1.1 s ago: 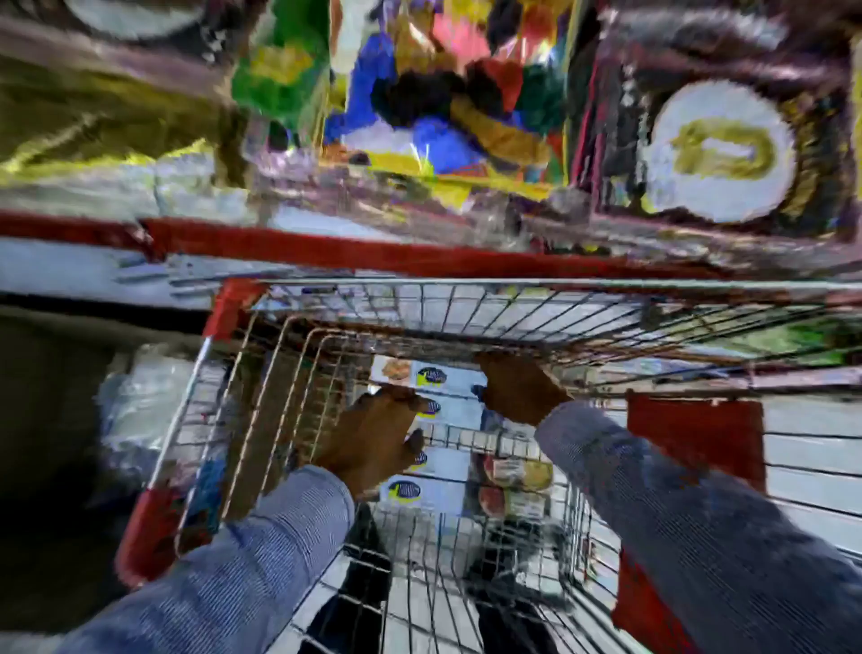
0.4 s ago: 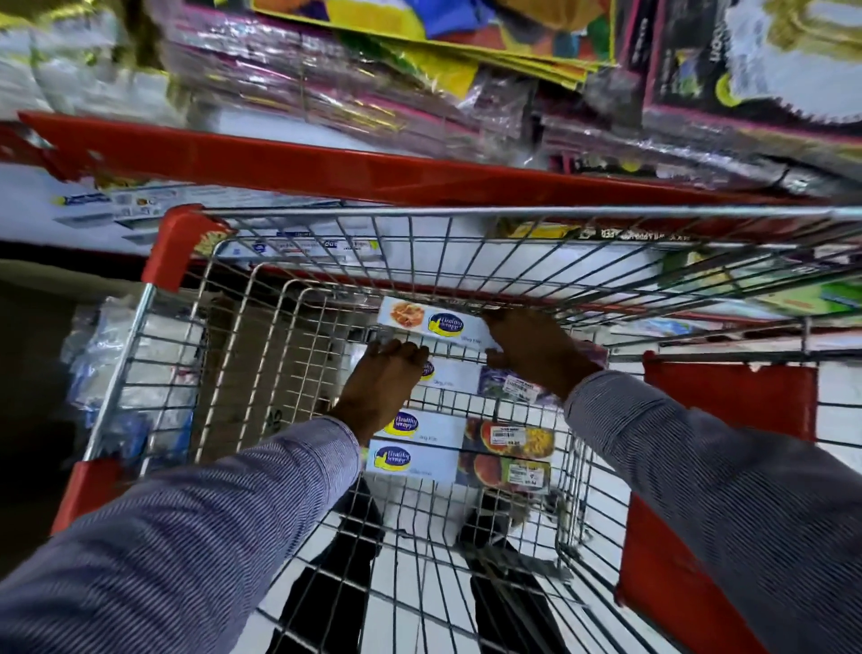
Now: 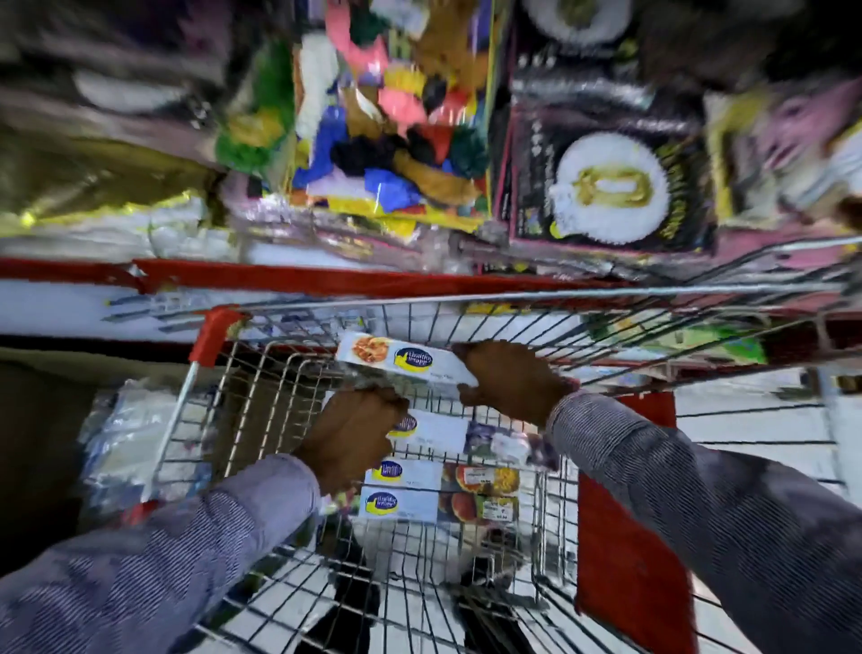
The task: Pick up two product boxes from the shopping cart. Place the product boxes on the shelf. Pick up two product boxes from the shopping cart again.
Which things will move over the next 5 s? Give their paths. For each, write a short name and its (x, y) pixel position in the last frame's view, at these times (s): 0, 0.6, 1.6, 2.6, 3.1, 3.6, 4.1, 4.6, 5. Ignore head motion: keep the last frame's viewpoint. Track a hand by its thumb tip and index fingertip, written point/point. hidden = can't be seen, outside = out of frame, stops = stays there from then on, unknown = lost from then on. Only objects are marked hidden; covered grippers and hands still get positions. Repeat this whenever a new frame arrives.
white food wrap box with orange picture: (439, 364) hidden outside outside hidden hidden hidden hidden hidden
white food wrap box with fruit pictures: (439, 433) hidden hidden outside hidden hidden hidden hidden hidden
white food wrap box with fruit pictures: (423, 475) (423, 475) (423, 475) (423, 475) (423, 475) (423, 475) (423, 475) (420, 461) (430, 431)

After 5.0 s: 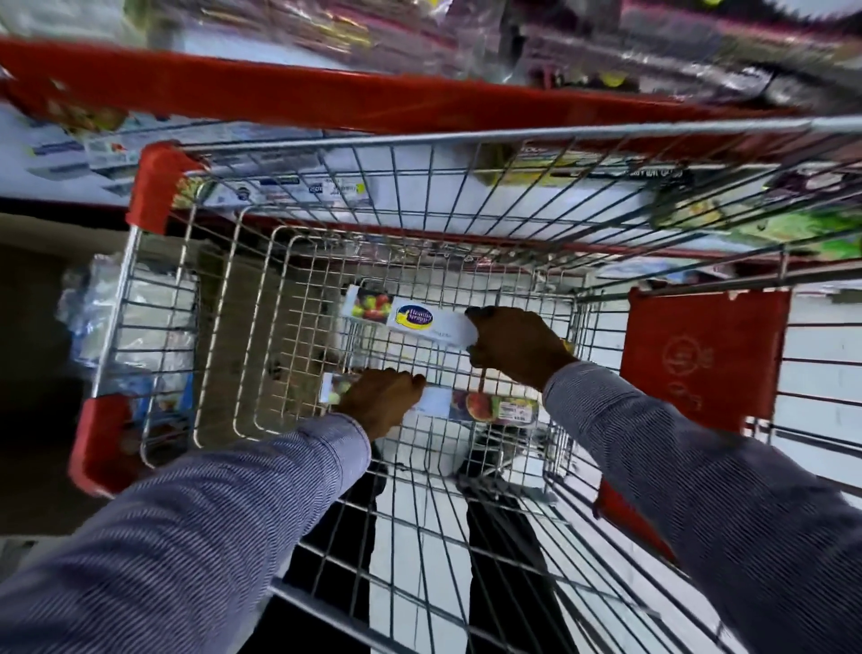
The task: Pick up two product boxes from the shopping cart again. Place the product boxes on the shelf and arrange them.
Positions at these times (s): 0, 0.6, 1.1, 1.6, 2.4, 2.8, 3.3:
white food wrap box with fruit pictures: (446, 325) outside hidden hidden hidden hidden hidden
white food wrap box with fruit pictures: (428, 401) (452, 343) hidden hidden hidden hidden hidden
left hand: (390, 403)/(408, 382) (333, 461)/(438, 270) unknown
right hand: (472, 351)/(468, 318) (551, 98)/outside unknown

